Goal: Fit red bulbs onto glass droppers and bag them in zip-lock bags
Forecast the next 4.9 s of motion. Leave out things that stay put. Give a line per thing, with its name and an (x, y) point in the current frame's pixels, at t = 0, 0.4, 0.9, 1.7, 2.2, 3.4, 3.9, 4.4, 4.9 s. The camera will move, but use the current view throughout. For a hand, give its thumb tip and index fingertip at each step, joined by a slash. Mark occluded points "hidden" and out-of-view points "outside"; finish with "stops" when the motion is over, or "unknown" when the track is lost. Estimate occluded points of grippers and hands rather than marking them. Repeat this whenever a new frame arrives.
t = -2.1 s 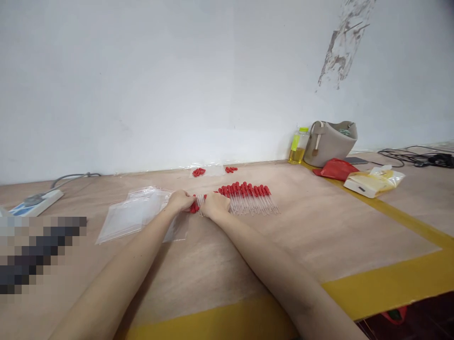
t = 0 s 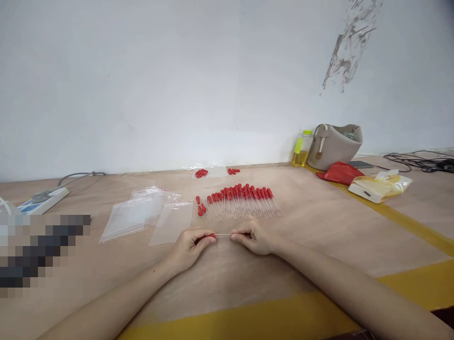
red rubber bulb: (211, 235) (210, 240) (211, 236) (218, 195) hidden hidden hidden hidden hidden
glass dropper tube: (223, 235) (225, 237) (223, 236) (220, 209) hidden hidden hidden hidden hidden
red rubber bulb: (204, 208) (204, 208) (204, 208) (204, 208) (204, 208) (202, 209) (211, 228) (211, 229) (213, 232)
glass dropper tube: hidden hidden (208, 209) (208, 209) (210, 207) (237, 204) (230, 224) (226, 231) (226, 231)
left hand: (215, 238)/(217, 240) (219, 242)/(219, 246) (218, 238)/(220, 242) (193, 220)/(183, 230) (197, 215)/(192, 218) (199, 206)/(197, 208) (215, 230)/(217, 232) (215, 232)/(217, 233) (218, 233)/(220, 235)
right hand: (234, 236)/(245, 247) (234, 238)/(238, 247) (229, 235)/(231, 246) (219, 203)/(222, 210) (213, 206)/(219, 209) (238, 205)/(235, 209) (241, 225)/(238, 227) (236, 232)/(232, 236) (235, 229)/(233, 235)

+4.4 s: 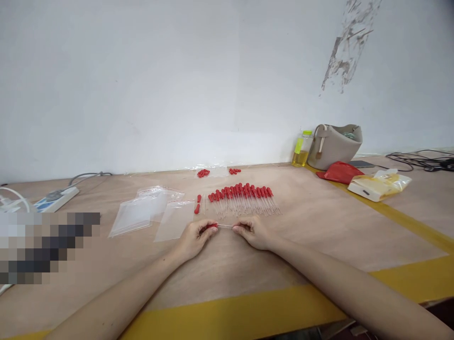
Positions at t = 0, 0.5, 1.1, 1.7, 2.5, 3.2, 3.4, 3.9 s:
red rubber bulb: (212, 225) (214, 228) (215, 226) (213, 219) (221, 193) hidden hidden hidden
glass dropper tube: (226, 227) (227, 227) (227, 226) (226, 224) (222, 207) hidden hidden hidden
red rubber bulb: (197, 210) (197, 210) (197, 210) (197, 210) (196, 210) (185, 210) (184, 209) (209, 220)
glass dropper tube: (206, 204) (206, 204) (206, 204) (206, 204) (206, 204) (197, 205) (195, 206) (229, 216)
left hand: (216, 228)/(218, 229) (220, 229)/(222, 231) (219, 229)/(221, 230) (209, 221)/(214, 210) (198, 217)/(198, 208) (193, 211)/(191, 211) (190, 210)/(189, 201) (213, 220)/(214, 220)
right hand: (236, 228)/(233, 232) (236, 226)/(234, 231) (235, 225)/(238, 232) (232, 226)/(233, 232) (220, 202)/(226, 203) (200, 200)/(203, 202) (200, 201)/(205, 201) (241, 217)/(235, 216)

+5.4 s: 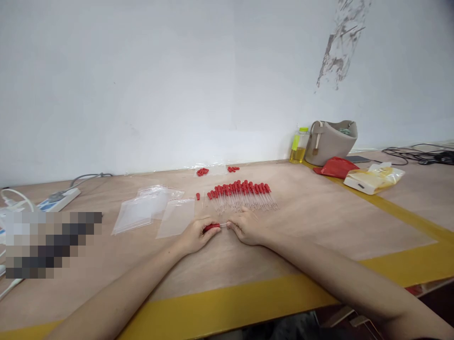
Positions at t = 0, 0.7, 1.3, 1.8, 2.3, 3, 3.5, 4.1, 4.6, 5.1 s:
red rubber bulb: (212, 227) (257, 180) (262, 187) (264, 187) (264, 188) hidden hidden hidden hidden hidden
glass dropper tube: (224, 225) (264, 191) (265, 198) hidden hidden hidden hidden hidden hidden hidden
red rubber bulb: (198, 196) (198, 196) (198, 196) (199, 197) (201, 197) (213, 208) (213, 210) (212, 209) (213, 215) (214, 222)
glass dropper tube: (204, 202) (204, 202) (204, 202) (204, 202) (205, 200) (230, 204) (225, 209) (223, 211) (224, 216) (226, 221)
left hand: (220, 228)/(221, 230) (199, 213)/(197, 204) (197, 202)/(194, 201) (200, 196)/(199, 192) (205, 184)/(203, 184) (219, 210)/(216, 210) (216, 211)/(215, 210) (217, 212)/(215, 212) (215, 218)/(217, 217) (218, 227)/(220, 225)
right hand: (229, 223)/(230, 229) (262, 189)/(265, 196) (259, 191)/(263, 196) (260, 193)/(264, 198) (257, 194)/(260, 199) (232, 209)/(229, 211) (233, 213)/(229, 216) (231, 216)/(230, 221) (234, 218)/(230, 222) (233, 220)/(235, 227)

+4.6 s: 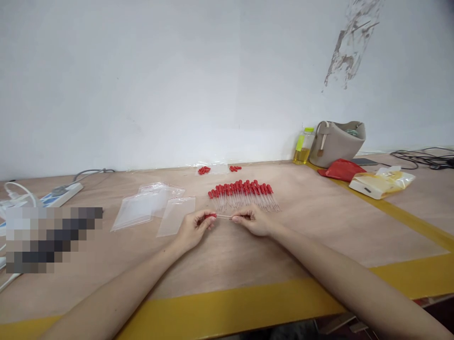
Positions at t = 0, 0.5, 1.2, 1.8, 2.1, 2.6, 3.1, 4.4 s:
red rubber bulb: (212, 215) (213, 222) (204, 202) (211, 192) (209, 195) stops
glass dropper tube: (224, 216) (225, 222) (217, 213) (216, 205) stops
clear zip-lock bag: (176, 216) (176, 216) (176, 216) (176, 216) (176, 216) (181, 216) (223, 239) (225, 234)
left hand: (215, 218)/(216, 217) (217, 227)/(219, 225) (213, 202)/(204, 200) (217, 192)/(215, 185) (206, 192)/(203, 188) (189, 228)/(190, 213) (200, 249)/(214, 230) unknown
right hand: (233, 219)/(229, 222) (233, 220)/(235, 228) (223, 216)/(220, 224) (244, 222)/(243, 222) (244, 222)/(244, 222) (242, 220)/(244, 220) (242, 212)/(244, 216) (244, 253)/(231, 228)

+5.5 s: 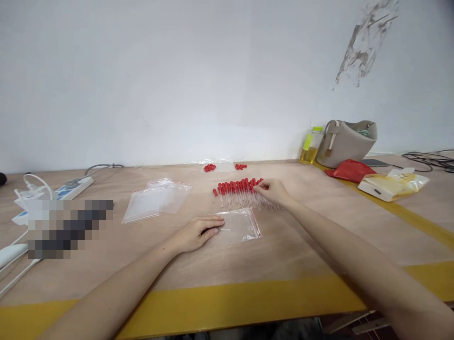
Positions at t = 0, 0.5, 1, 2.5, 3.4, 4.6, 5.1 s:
red-bulb glass dropper: (258, 186) (247, 181) (267, 201) (238, 227) stops
red-bulb glass dropper: hidden hidden hidden (252, 184) (268, 203) (237, 223) (237, 223)
left hand: (219, 230)/(228, 222) (217, 239)/(226, 226) (218, 242)/(224, 225) (219, 237)/(227, 224) stops
right hand: (255, 188)/(256, 193) (245, 175)/(247, 179) (274, 184)/(275, 191) (249, 182)/(248, 182) (274, 190)/(277, 194) (261, 197)/(260, 198) (250, 178)/(253, 179)

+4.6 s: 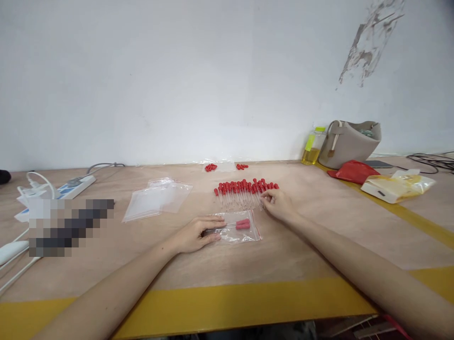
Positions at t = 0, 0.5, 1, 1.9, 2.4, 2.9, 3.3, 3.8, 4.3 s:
red-bulb glass dropper: hidden (252, 184) (272, 204) (251, 215) (237, 220) stops
red-bulb glass dropper: hidden hidden hidden hidden hidden (265, 184) (275, 182) (267, 209) (264, 210)
left hand: (220, 236)/(228, 223) (220, 237)/(228, 223) (220, 237)/(227, 222) (221, 237)/(228, 220) (221, 236)/(228, 221) (220, 234)/(229, 222) (221, 234)/(229, 222) (220, 233)/(227, 217) (220, 233)/(227, 213)
right hand: (262, 197)/(260, 198) (251, 177)/(254, 178) (276, 190)/(281, 194) (254, 215)/(256, 213) (255, 220)/(250, 212) (263, 179)/(266, 180) (274, 172)/(275, 173) (272, 197)/(275, 198) (269, 202)/(275, 203)

